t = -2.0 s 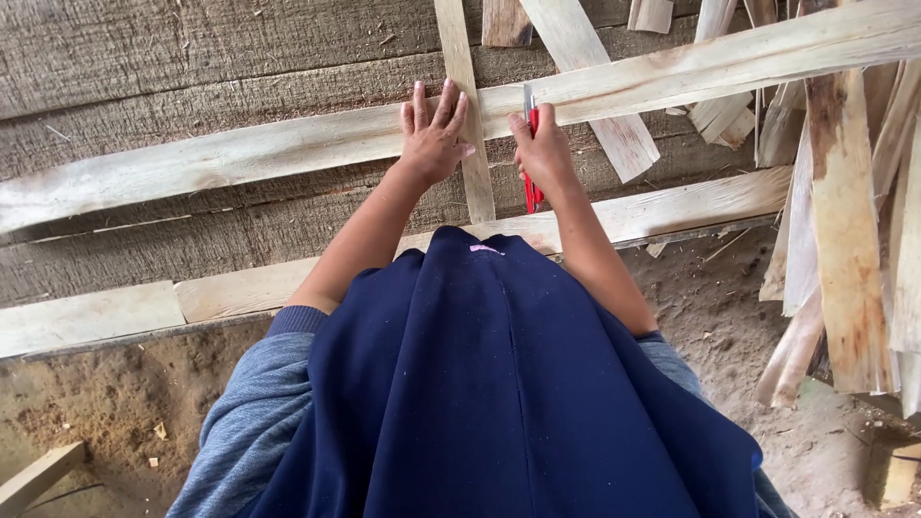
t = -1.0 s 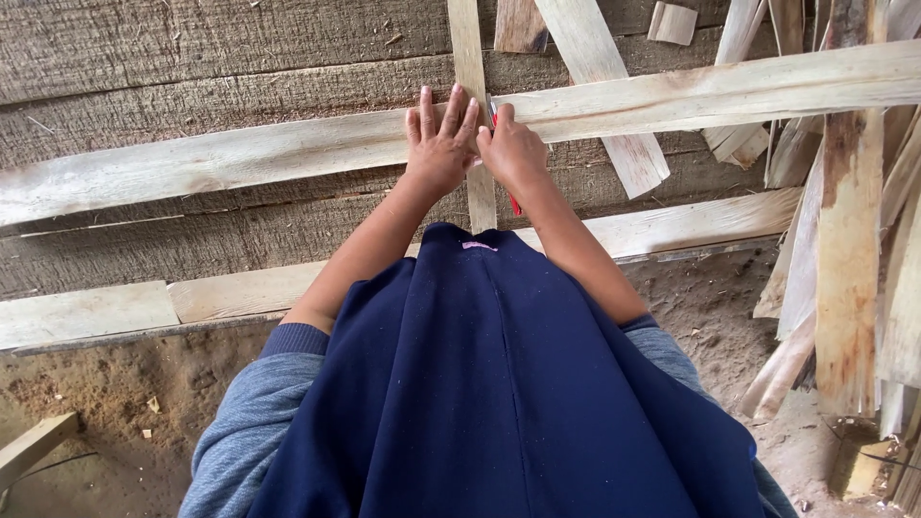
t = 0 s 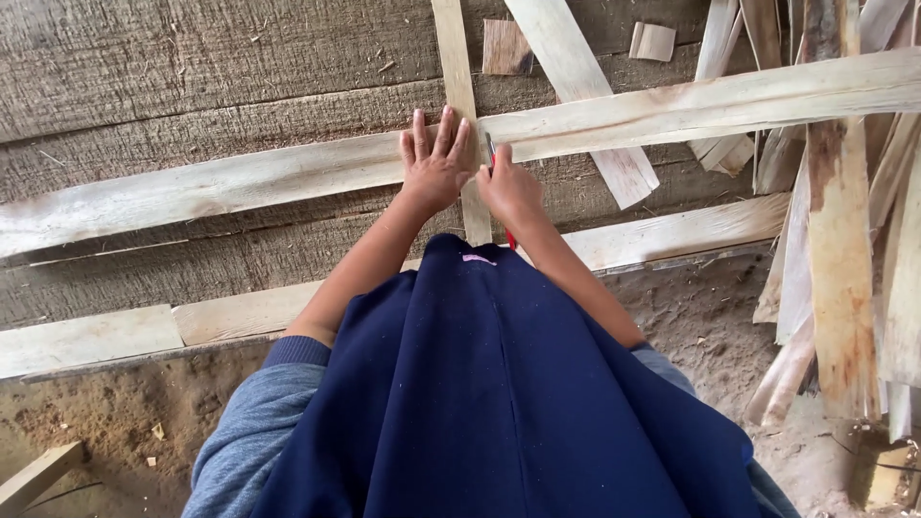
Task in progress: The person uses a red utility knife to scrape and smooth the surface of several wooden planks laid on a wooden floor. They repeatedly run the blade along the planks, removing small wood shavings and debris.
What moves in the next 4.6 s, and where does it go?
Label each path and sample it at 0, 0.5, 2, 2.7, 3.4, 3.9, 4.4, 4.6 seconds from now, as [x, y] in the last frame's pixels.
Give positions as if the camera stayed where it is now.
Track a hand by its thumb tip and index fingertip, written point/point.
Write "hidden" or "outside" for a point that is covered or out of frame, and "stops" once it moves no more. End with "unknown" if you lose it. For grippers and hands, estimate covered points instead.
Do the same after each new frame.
red utility knife: [499, 191] [499, 175] [497, 178] [513, 226] [598, 160] [552, 168] [591, 167] [587, 166]
right hand: [483, 167]/[499, 164] [472, 145]/[490, 138] [470, 152]/[488, 144] [493, 208]/[508, 198] [584, 140]/[606, 138] [549, 150]/[550, 152] [576, 147]/[592, 145] [567, 151]/[588, 147]

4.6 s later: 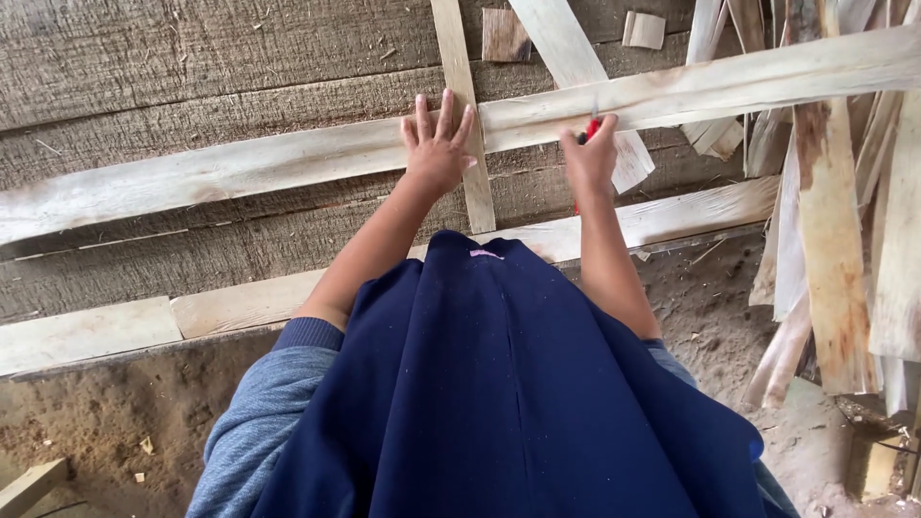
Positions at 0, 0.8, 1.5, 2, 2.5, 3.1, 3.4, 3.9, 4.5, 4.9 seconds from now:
red utility knife: [589, 147] [497, 166] [503, 182] [508, 228] [512, 196] [512, 179] [529, 166] [530, 175] [403, 213] [360, 243]
narrow wooden straightedge: [462, 108] [464, 110] [461, 106] [464, 109] [468, 117] [489, 88] [526, 74] [513, 79] [364, 111] [307, 122]
long pale veneer strip: [436, 137] [437, 139] [433, 139] [247, 167] [243, 179] [240, 181] [241, 182] [243, 190] [242, 177] [244, 173]
left hand: [473, 155]/[472, 105] [467, 153]/[475, 107] [465, 159]/[470, 114] [475, 160]/[473, 111] [468, 163]/[474, 110] [438, 168]/[450, 114] [448, 173]/[458, 109] [347, 200]/[336, 123] [314, 185]/[294, 129] [307, 176]/[304, 124]
right hand: [569, 132]/[589, 128] [483, 129]/[495, 123] [469, 120]/[484, 136] [493, 188]/[499, 185] [501, 158]/[506, 153] [498, 155]/[513, 145] [511, 149]/[539, 117] [507, 159]/[537, 136] [372, 193]/[401, 168] [331, 218]/[347, 182]

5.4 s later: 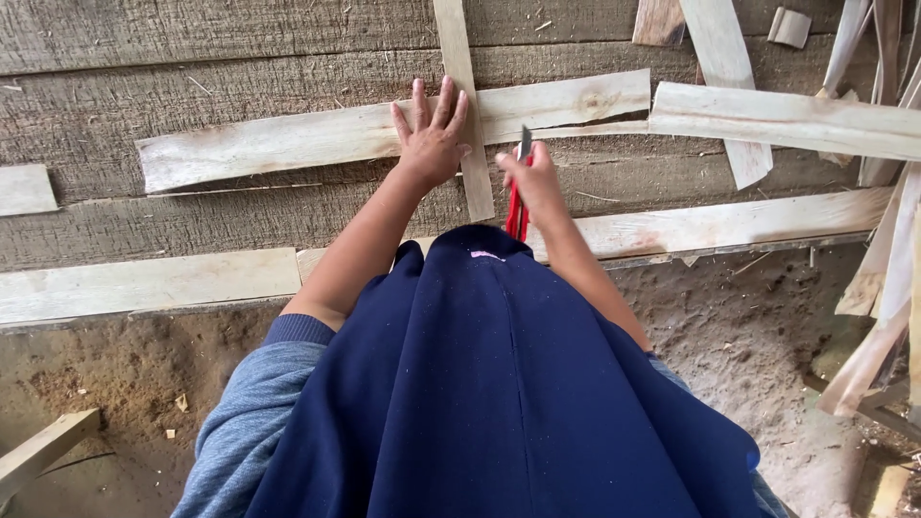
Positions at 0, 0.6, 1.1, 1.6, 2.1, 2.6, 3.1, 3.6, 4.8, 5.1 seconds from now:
red utility knife: [520, 184] [523, 157] [525, 155] [517, 146] [493, 146] [494, 157] [496, 202] [495, 152] [497, 163] [496, 186]
right hand: [498, 158]/[508, 160] [510, 147]/[522, 128] [509, 137]/[520, 131] [501, 131]/[516, 125] [476, 129]/[495, 119] [476, 137]/[490, 121] [494, 180]/[495, 179] [483, 137]/[499, 128] [481, 142]/[491, 133] [474, 169]/[492, 158]

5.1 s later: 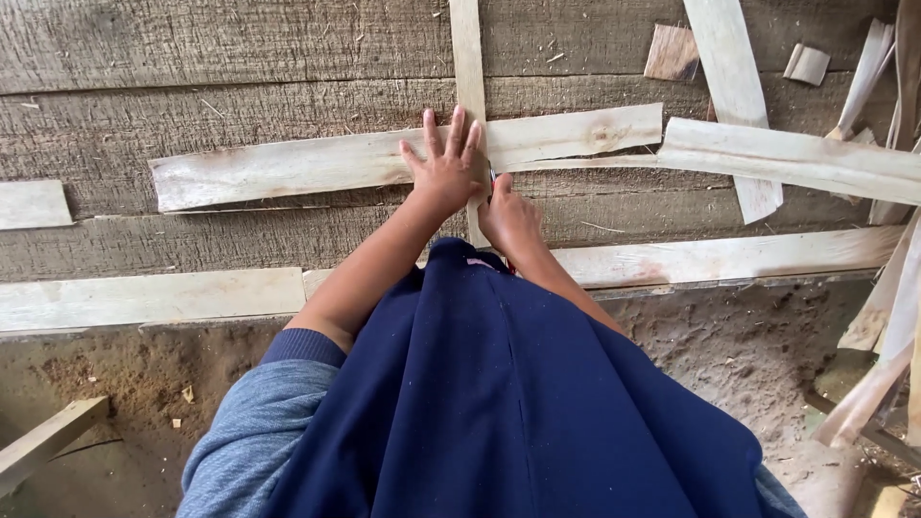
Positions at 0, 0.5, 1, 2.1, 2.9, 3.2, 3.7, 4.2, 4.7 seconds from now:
red utility knife: [499, 219] [498, 220] [493, 165] [498, 231] [498, 177] [498, 190] [502, 219] [562, 195] [571, 191]
narrow wooden straightedge: [472, 121] [473, 120] [471, 114] [470, 122] [468, 115] [469, 116] [469, 124] [470, 129] [527, 70]
long pale veneer strip: [407, 155] [408, 158] [405, 158] [409, 157] [403, 159] [401, 157] [399, 160] [400, 158] [393, 173]
left hand: [479, 186]/[475, 126] [482, 188]/[476, 129] [473, 180]/[475, 130] [479, 188]/[474, 126] [470, 187]/[472, 130] [470, 187]/[471, 129] [478, 191]/[473, 130] [470, 191]/[453, 121] [434, 194]/[450, 138]
right hand: [478, 203]/[497, 191] [485, 223]/[503, 210] [477, 162]/[497, 151] [482, 214]/[500, 202] [475, 161]/[493, 148] [475, 177]/[489, 167] [494, 224]/[509, 212] [535, 215]/[545, 188] [550, 171]/[557, 141]

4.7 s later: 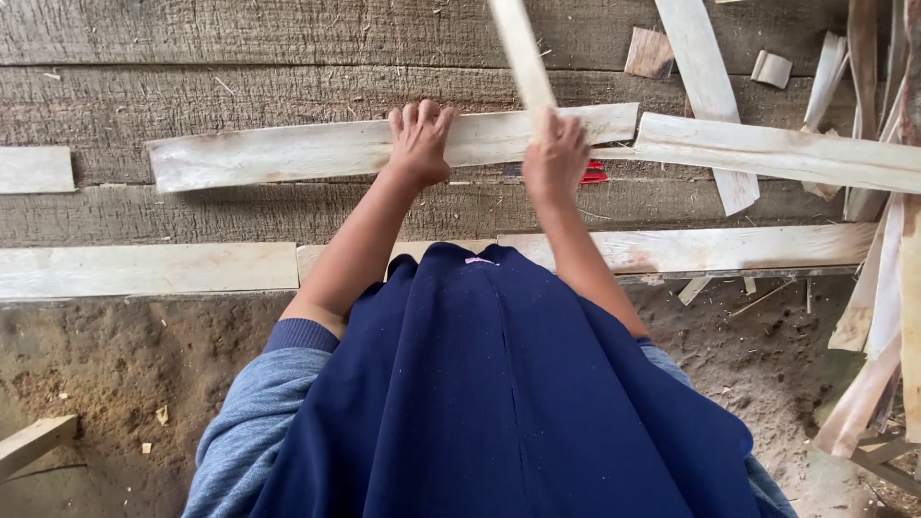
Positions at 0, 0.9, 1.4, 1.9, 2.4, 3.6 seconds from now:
narrow wooden straightedge: [521, 52] [582, 42] stops
long pale veneer strip: [393, 145] [358, 147] [373, 96] [301, 68] [235, 11] [313, 80]
left hand: [431, 167]/[448, 114] [471, 141]/[477, 80] [526, 124]/[556, 88] [437, 83]/[423, 70] [436, 82]/[400, 26] [456, 85]/[459, 89]
right hand: [543, 142]/[549, 111] [525, 117]/[517, 82] [582, 81]/[583, 44] [498, 112]/[512, 53] [493, 115]/[486, 59] [503, 102]/[501, 77]

